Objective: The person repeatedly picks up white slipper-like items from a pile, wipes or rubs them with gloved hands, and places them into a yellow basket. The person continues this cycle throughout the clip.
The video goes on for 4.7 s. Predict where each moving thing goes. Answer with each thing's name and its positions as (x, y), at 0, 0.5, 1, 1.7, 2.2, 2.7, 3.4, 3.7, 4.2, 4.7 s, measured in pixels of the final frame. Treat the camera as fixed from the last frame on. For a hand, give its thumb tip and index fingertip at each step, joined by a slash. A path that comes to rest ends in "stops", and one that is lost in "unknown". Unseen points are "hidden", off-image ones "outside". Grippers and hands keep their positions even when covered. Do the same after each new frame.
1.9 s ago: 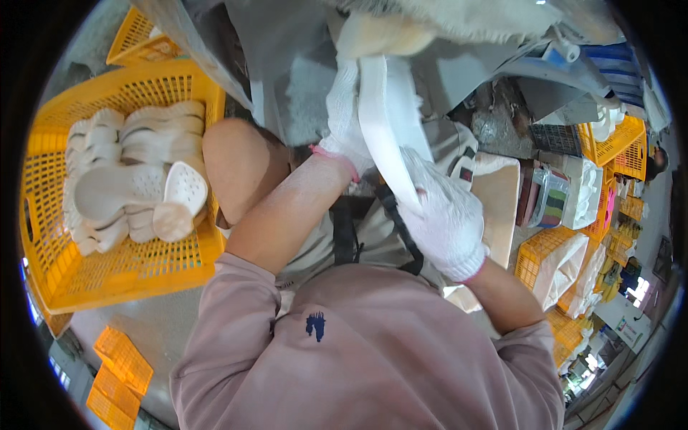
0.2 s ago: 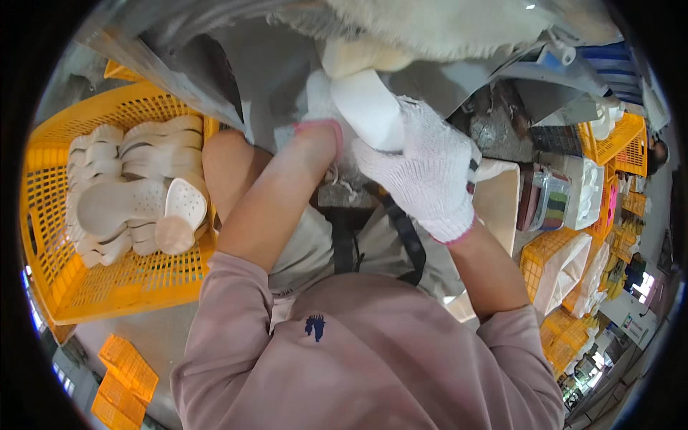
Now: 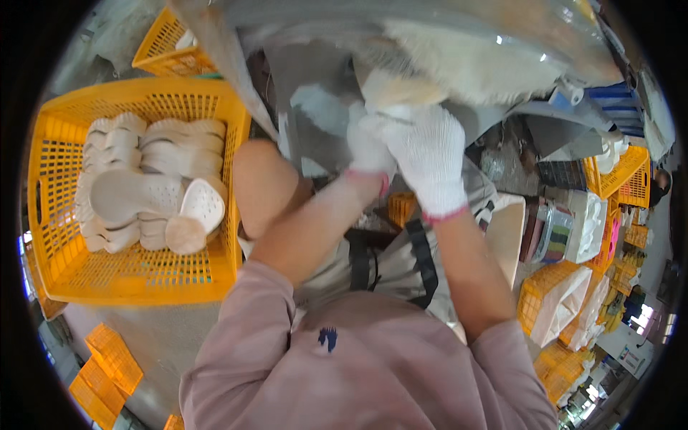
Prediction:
white foam clog sole: (389, 114) (407, 159) (442, 203) hidden hidden hidden hidden hidden hidden hidden
white foam clog sole: (196, 215) (196, 215) (196, 215) (190, 233) (380, 227) (506, 175) (423, 132) (463, 190) (497, 163) (437, 110)
left hand: (360, 99)/(386, 87) (373, 103)/(398, 97) (374, 106)/(406, 103) (215, 204)/(210, 191) (345, 167)/(363, 159) (463, 106)/(472, 95) (394, 128)/(372, 126) (454, 128)/(450, 141) (445, 123)/(454, 129) (379, 99)/(352, 102)
right hand: (371, 139)/(396, 113) (402, 206)/(417, 185) (465, 277)/(469, 255) (330, 198)/(317, 179) (450, 187)/(444, 168) (509, 230)/(537, 196) (470, 100)/(466, 96) (463, 141)/(469, 134) (496, 192)/(538, 152) (464, 94)/(476, 91)

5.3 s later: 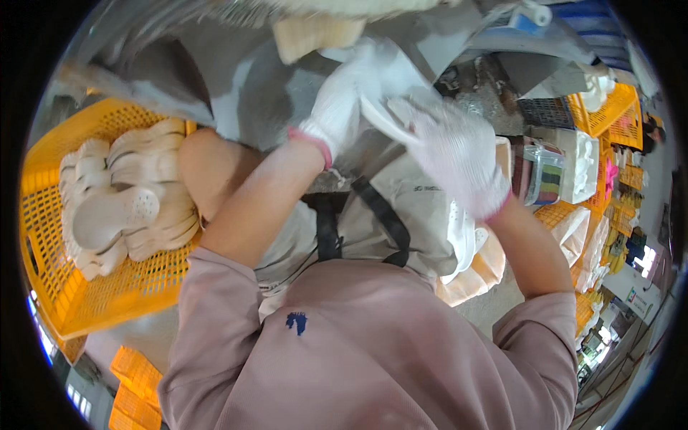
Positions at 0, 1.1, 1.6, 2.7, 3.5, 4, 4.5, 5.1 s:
white foam clog sole: (389, 91) (361, 121) (356, 123) (356, 100) hidden hidden hidden hidden
white foam clog sole: (114, 215) (114, 215) (114, 215) (114, 215) (114, 215) (282, 257) (440, 143) (386, 53)
left hand: (363, 50)/(390, 54) (317, 49)/(341, 38) (324, 52)/(346, 37) (310, 37)/(338, 38) (131, 163)/(127, 161) (224, 196)/(203, 145) (413, 86)/(426, 82) (356, 51)/(337, 37)
right hand: (417, 148)/(403, 115) (310, 137)/(314, 100) (341, 198)/(356, 151) (312, 115)/(313, 99) (491, 201)/(490, 193) (370, 182)/(369, 142) (456, 222)/(482, 200) (427, 71)/(430, 65)

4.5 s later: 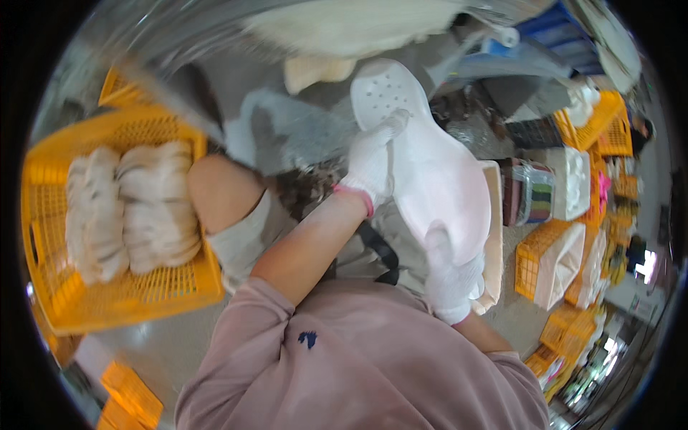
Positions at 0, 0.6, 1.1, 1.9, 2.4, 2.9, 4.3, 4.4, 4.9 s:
white foam clog sole: (428, 167) (378, 86) (357, 136) (377, 73) (407, 145) (346, 137) (376, 170) (367, 161) (357, 147)
left hand: (399, 114)/(412, 110) (351, 85)/(335, 71) (364, 133)/(351, 120) (357, 67)/(357, 72) (391, 86)/(395, 84) (316, 83)/(346, 86) (332, 84)/(358, 81) (314, 75)/(345, 71) (314, 89)/(354, 84)
right hand: (444, 235)/(468, 215) (410, 99)/(413, 95) (389, 70)/(389, 58) (405, 80)/(433, 55) (404, 117)/(405, 79) (348, 164)/(341, 131) (338, 183)/(342, 153) (329, 166)/(334, 139) (339, 206)/(366, 170)

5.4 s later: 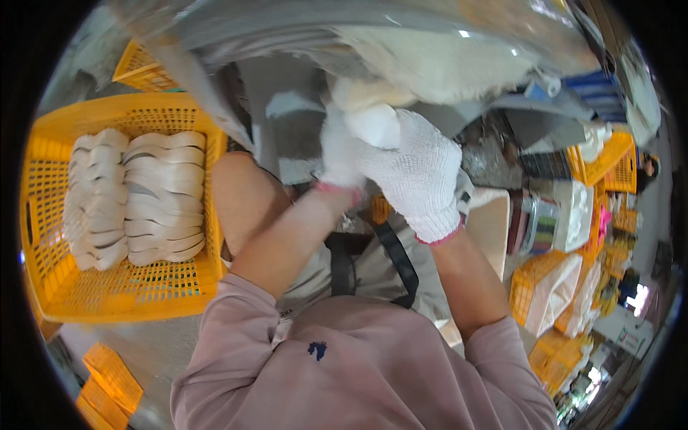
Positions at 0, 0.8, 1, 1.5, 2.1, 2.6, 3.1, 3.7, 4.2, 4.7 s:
white foam clog sole: (373, 126) (378, 162) (381, 136) (411, 181) hidden hidden hidden hidden hidden hidden
white foam clog sole: hidden hidden hidden hidden (177, 189) (170, 193) (460, 198) (439, 110) (385, 136) (469, 163)
left hand: (362, 105)/(364, 94) (336, 110)/(367, 105) (350, 96)/(375, 96) (379, 106)/(385, 96) (147, 164)/(149, 176) (202, 208)/(199, 217) (422, 210)/(420, 185) (400, 93)/(401, 81) (372, 136)/(346, 119) (436, 115)/(438, 117)
right hand: (358, 152)/(376, 126) (370, 210)/(381, 173) (376, 180)/(376, 157) (440, 231)/(442, 204) (495, 264)/(499, 258) (453, 218)/(455, 205) (488, 239)/(492, 222) (464, 146)/(470, 132) (436, 99)/(431, 95) (461, 181)/(482, 141)

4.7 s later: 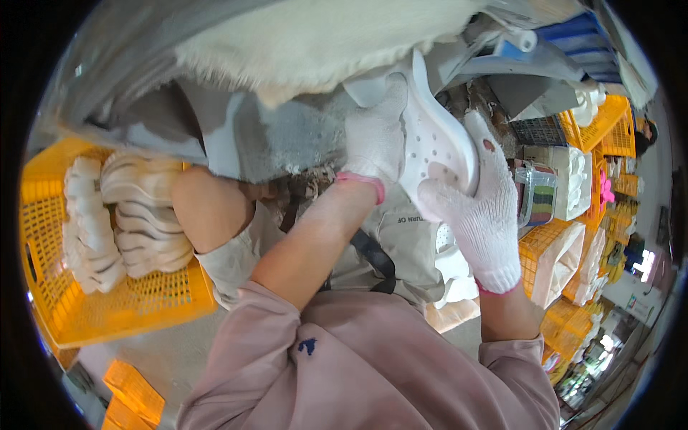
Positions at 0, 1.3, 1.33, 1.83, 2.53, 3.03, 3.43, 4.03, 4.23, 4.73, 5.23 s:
white foam clog sole: (435, 140) (334, 156) (329, 145) (327, 123) (346, 170) (332, 158) (317, 117) (341, 157) (341, 142) (337, 152) (364, 178)
left hand: (394, 90)/(400, 92) (302, 91)/(346, 95) (291, 88)/(334, 89) (317, 89)/(331, 90) (315, 70)/(334, 69) (300, 90)/(329, 85) (298, 79)/(327, 77) (303, 88)/(325, 81) (318, 97)/(334, 94) (312, 91)/(338, 91) (308, 122)/(327, 114)
right hand: (419, 163)/(445, 113) (352, 192)/(334, 159) (342, 180)/(328, 145) (320, 143)/(328, 130) (306, 168)/(311, 131) (321, 223)/(347, 185) (300, 155)/(329, 125) (293, 151)/(314, 103) (336, 204)/(357, 142) (356, 220)/(359, 192) (404, 224)/(410, 182)

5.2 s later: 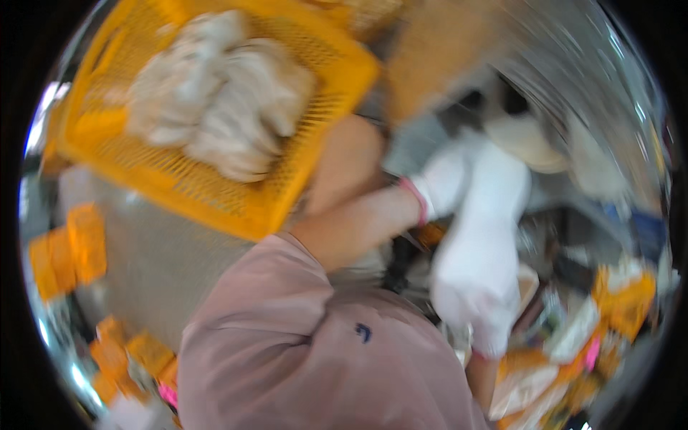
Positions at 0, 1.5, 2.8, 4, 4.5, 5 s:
white foam clog sole: hidden (482, 271) (483, 184) (512, 153) (520, 225) (485, 185)
left hand: (483, 162)/(489, 165) (496, 294)/(509, 269) (490, 182)/(479, 168) (482, 139)/(457, 126) (535, 179)/(525, 183) (486, 121)/(506, 140)
right hand: (486, 275)/(502, 249) (503, 282)/(495, 263) (539, 158)/(537, 160) (551, 169)/(553, 171) (538, 210)/(549, 191) (486, 214)/(496, 190)

